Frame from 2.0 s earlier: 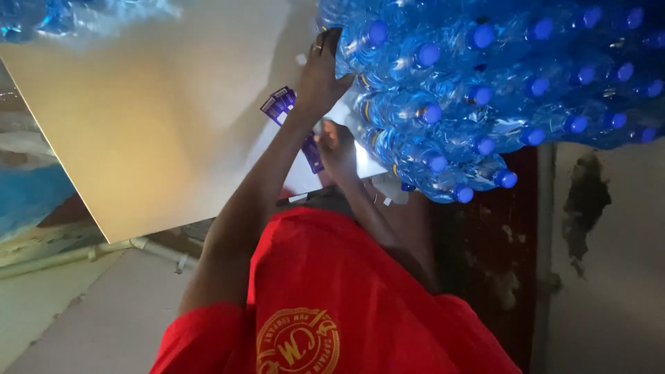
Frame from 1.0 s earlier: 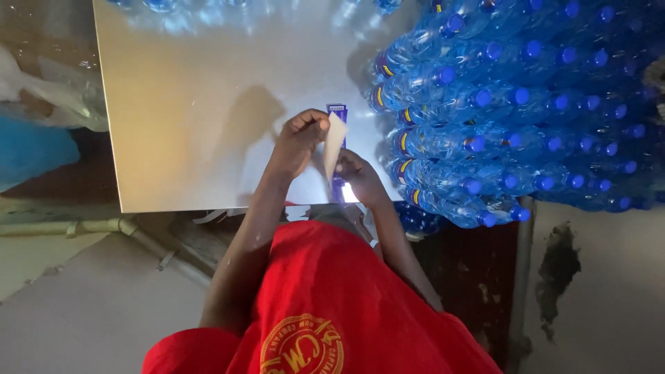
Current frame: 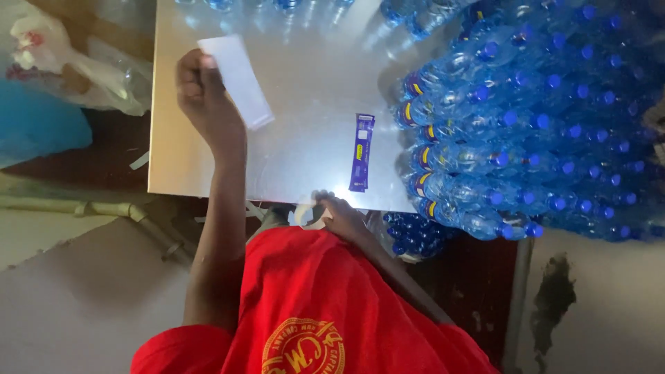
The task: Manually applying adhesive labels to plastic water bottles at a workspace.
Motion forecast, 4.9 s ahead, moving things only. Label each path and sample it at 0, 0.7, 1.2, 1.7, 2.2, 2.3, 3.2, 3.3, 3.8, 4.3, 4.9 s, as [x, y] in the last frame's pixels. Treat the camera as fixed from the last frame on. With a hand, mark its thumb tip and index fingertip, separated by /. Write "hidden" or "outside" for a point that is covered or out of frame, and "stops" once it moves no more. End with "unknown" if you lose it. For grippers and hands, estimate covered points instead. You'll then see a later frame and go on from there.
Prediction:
clear water bottle with blue cap: hidden hidden hidden [298, 36] [310, 139] [311, 141] [311, 136] [311, 136] [312, 137] [293, 143] [303, 143]
purple adhesive label: [237, 81] [341, 127] [484, 58] [369, 133] [312, 138] [309, 149] [309, 171] [309, 172] [307, 172] [285, 177] [289, 174]
white backing paper strip: hidden [303, 119] [300, 189] [300, 189] hidden hidden hidden hidden hidden hidden hidden
left hand: [212, 63]/[220, 65] [298, 111]/[292, 111] [306, 84]/[276, 42] [314, 18]/outside [326, 168]/[293, 148] [335, 167]/[295, 129] [300, 169]/[294, 167] [301, 166]/[295, 165] [296, 164]/[294, 166] [276, 169]/[278, 168] [283, 166]/[284, 173]
right hand: [323, 212]/[319, 200] [362, 126]/[371, 118] [465, 119]/[472, 108] [389, 166]/[395, 160] [352, 129]/[350, 132] [340, 143]/[338, 143] [338, 159]/[344, 167] [338, 161]/[345, 168] [330, 157]/[334, 161] [314, 158]/[305, 159] [302, 126]/[305, 123]

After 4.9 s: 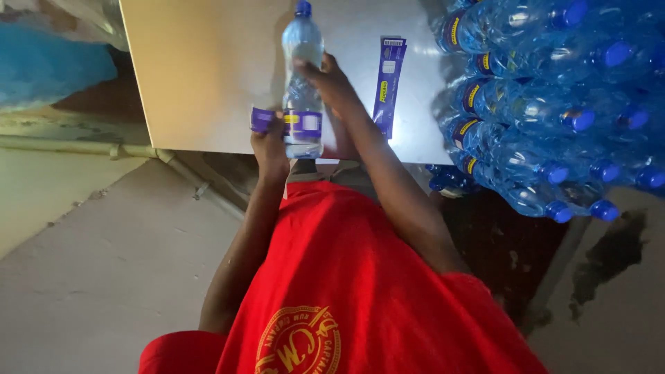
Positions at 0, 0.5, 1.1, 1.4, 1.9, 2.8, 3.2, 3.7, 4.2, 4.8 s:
clear water bottle with blue cap: [302, 83] [323, 67] [429, 124] [460, 115] [475, 80] [481, 79] stops
purple adhesive label: [290, 123] [300, 125] [379, 178] hidden hidden hidden hidden hidden hidden hidden
purple adhesive label: hidden hidden hidden hidden [375, 80] [389, 74] [367, 90] [141, 30] [323, 108] outside
left hand: [282, 113]/[286, 120] [271, 130]/[237, 109] [376, 185]/[396, 118] [428, 126]/[441, 69] [458, 106]/[453, 50] [373, 66]/[376, 68] [346, 89]/[355, 98] [103, 18]/[112, 19] [321, 98]/[315, 83] [334, 6]/outside
right hand: [295, 63]/[308, 51] [334, 44]/[319, 26] [420, 138]/[435, 88] [422, 118]/[495, 102] [387, 115]/[394, 110] [400, 111]/[406, 87] [370, 106]/[378, 91] [334, 156]/[340, 134] [316, 106]/[315, 98] [594, 141]/[599, 129]

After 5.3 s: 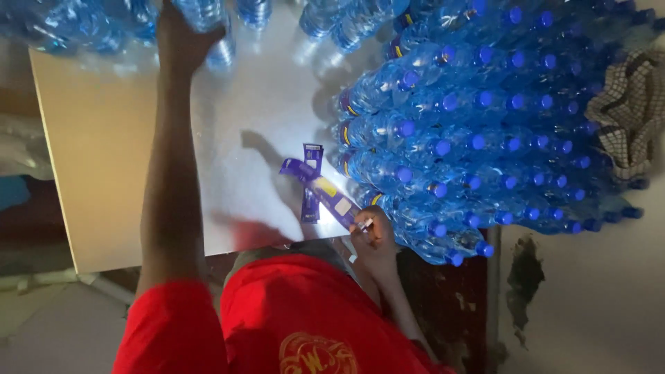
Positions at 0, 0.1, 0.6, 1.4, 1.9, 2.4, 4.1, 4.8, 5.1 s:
clear water bottle with blue cap: [206, 49] [204, 56] [245, 166] [250, 169] [250, 169] [236, 172] [327, 221] [387, 218] [373, 225]
purple adhesive label: [324, 187] [318, 178] [238, 182] [253, 208] [252, 206] [234, 211] [297, 235] hidden hidden
stack of purple labels: [311, 185] [311, 185] [311, 185] [311, 185] [311, 185] [311, 185] [311, 185] [311, 185] [321, 201]
right hand: [356, 223]/[359, 219] [348, 215]/[359, 200] [279, 177]/[281, 181] [287, 188]/[291, 200] [284, 186]/[289, 199] [264, 190]/[261, 194] [299, 226]/[314, 197] [320, 232]/[325, 239] [303, 210]/[309, 209]

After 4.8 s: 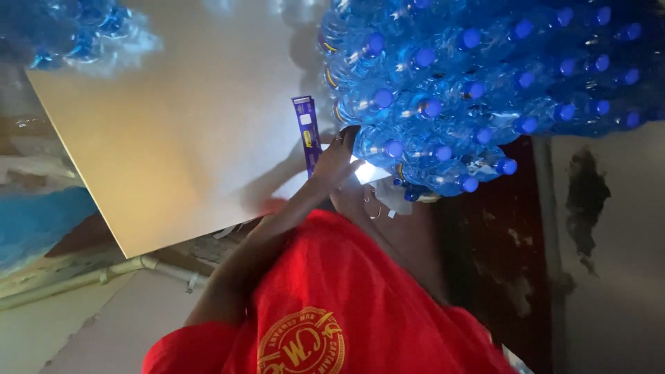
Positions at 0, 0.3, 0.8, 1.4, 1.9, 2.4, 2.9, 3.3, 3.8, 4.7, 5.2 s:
clear water bottle with blue cap: [374, 145] [358, 155] [358, 155] [358, 155] [358, 155] [358, 155] [358, 155] [358, 155] [358, 155] hidden hidden
clear water bottle with blue cap: hidden hidden hidden hidden hidden hidden hidden hidden outside [196, 7] [204, 135]
purple adhesive label: hidden [318, 144] [291, 154] [280, 186] [264, 160] [227, 172] [161, 157] [214, 167] [283, 141] [289, 116] [206, 154]
stack of purple labels: [309, 135] [317, 148] [293, 159] [289, 150] stops
white backing paper strip: hidden hidden hidden hidden hidden hidden [242, 193] [249, 215] [249, 215] hidden hidden
left hand: [367, 161]/[356, 124] [296, 147]/[272, 124] [260, 139]/[248, 131] [265, 160]/[272, 150] [243, 165]/[244, 163] [197, 165]/[204, 167] [152, 176]/[155, 165] [186, 161]/[184, 160] [179, 161]/[185, 164] outside [226, 161]/[212, 157]
right hand: [330, 183]/[336, 189] [310, 165]/[316, 163] [315, 164]/[317, 157] [286, 187]/[286, 187] [281, 167]/[281, 151] [261, 168]/[273, 168] [269, 188]/[276, 174] [251, 183]/[248, 162] [316, 137]/[321, 132] [328, 147]/[339, 124] [239, 138]/[247, 144]

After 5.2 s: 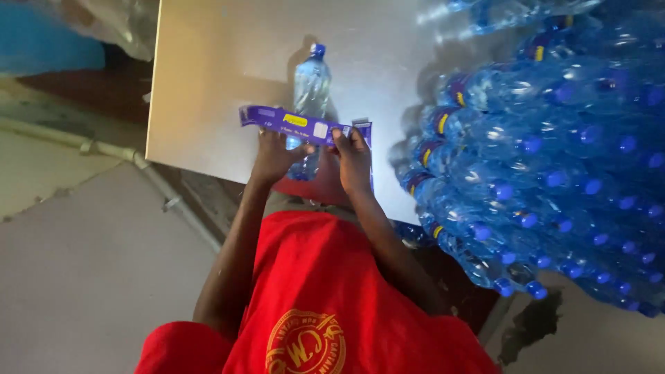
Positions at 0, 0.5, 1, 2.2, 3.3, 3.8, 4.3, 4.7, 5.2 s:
clear water bottle with blue cap: [310, 107] [320, 113] [320, 113] [295, 116] [349, 119] [381, 179] [438, 136] [441, 141] [441, 141]
purple adhesive label: [296, 123] [304, 156] [310, 153] [285, 153] [305, 162] hidden hidden hidden hidden
stack of purple labels: [364, 151] [364, 151] [364, 151] [364, 151] [364, 151] [365, 160] [367, 170] [361, 162] [376, 159]
left hand: [307, 138]/[293, 123] [293, 147]/[290, 151] [301, 143]/[295, 140] [273, 137]/[278, 144] [324, 184]/[293, 136] [359, 212]/[375, 178] [420, 153]/[431, 114] [358, 112]/[352, 94] [377, 148]/[380, 144]
right hand: [337, 129]/[338, 137] [336, 150]/[336, 160] [348, 146]/[347, 157] [314, 132]/[309, 136] [329, 126]/[356, 96] [360, 195]/[404, 161] [376, 185]/[386, 175] [360, 166]/[367, 170] [361, 186]/[362, 172]

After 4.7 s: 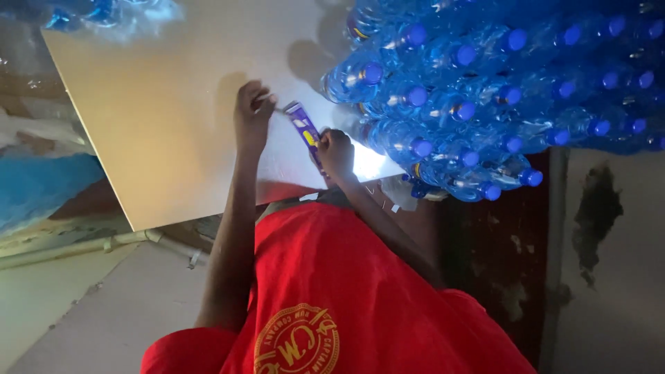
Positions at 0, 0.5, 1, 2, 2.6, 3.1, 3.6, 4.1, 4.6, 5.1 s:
clear water bottle with blue cap: hidden hidden hidden hidden hidden [138, 48] [232, 128] [249, 125] stops
purple adhesive label: [309, 137] [296, 144] [265, 147] [250, 156] outside [266, 119] [258, 150] [251, 166] [260, 163] [261, 162]
stack of purple labels: [310, 139] [307, 125] stops
white backing paper strip: hidden hidden hidden [254, 127] [227, 195] stops
left hand: [275, 96]/[262, 83] [288, 118]/[292, 113] [260, 133]/[266, 137] [242, 133]/[236, 128] [171, 83]/[147, 76] [148, 45]/[102, 28] [259, 155]/[219, 136] [238, 166]/[234, 168] [246, 165]/[242, 171] [247, 162]/[241, 169]
right hand: [314, 143]/[322, 144] [301, 160]/[300, 147] [274, 144]/[274, 134] [242, 142]/[245, 135] [446, 81]/[450, 67] [309, 145]/[317, 127] [263, 130]/[268, 135] [275, 154]/[279, 151] [288, 136]/[296, 143] [289, 135]/[297, 142]

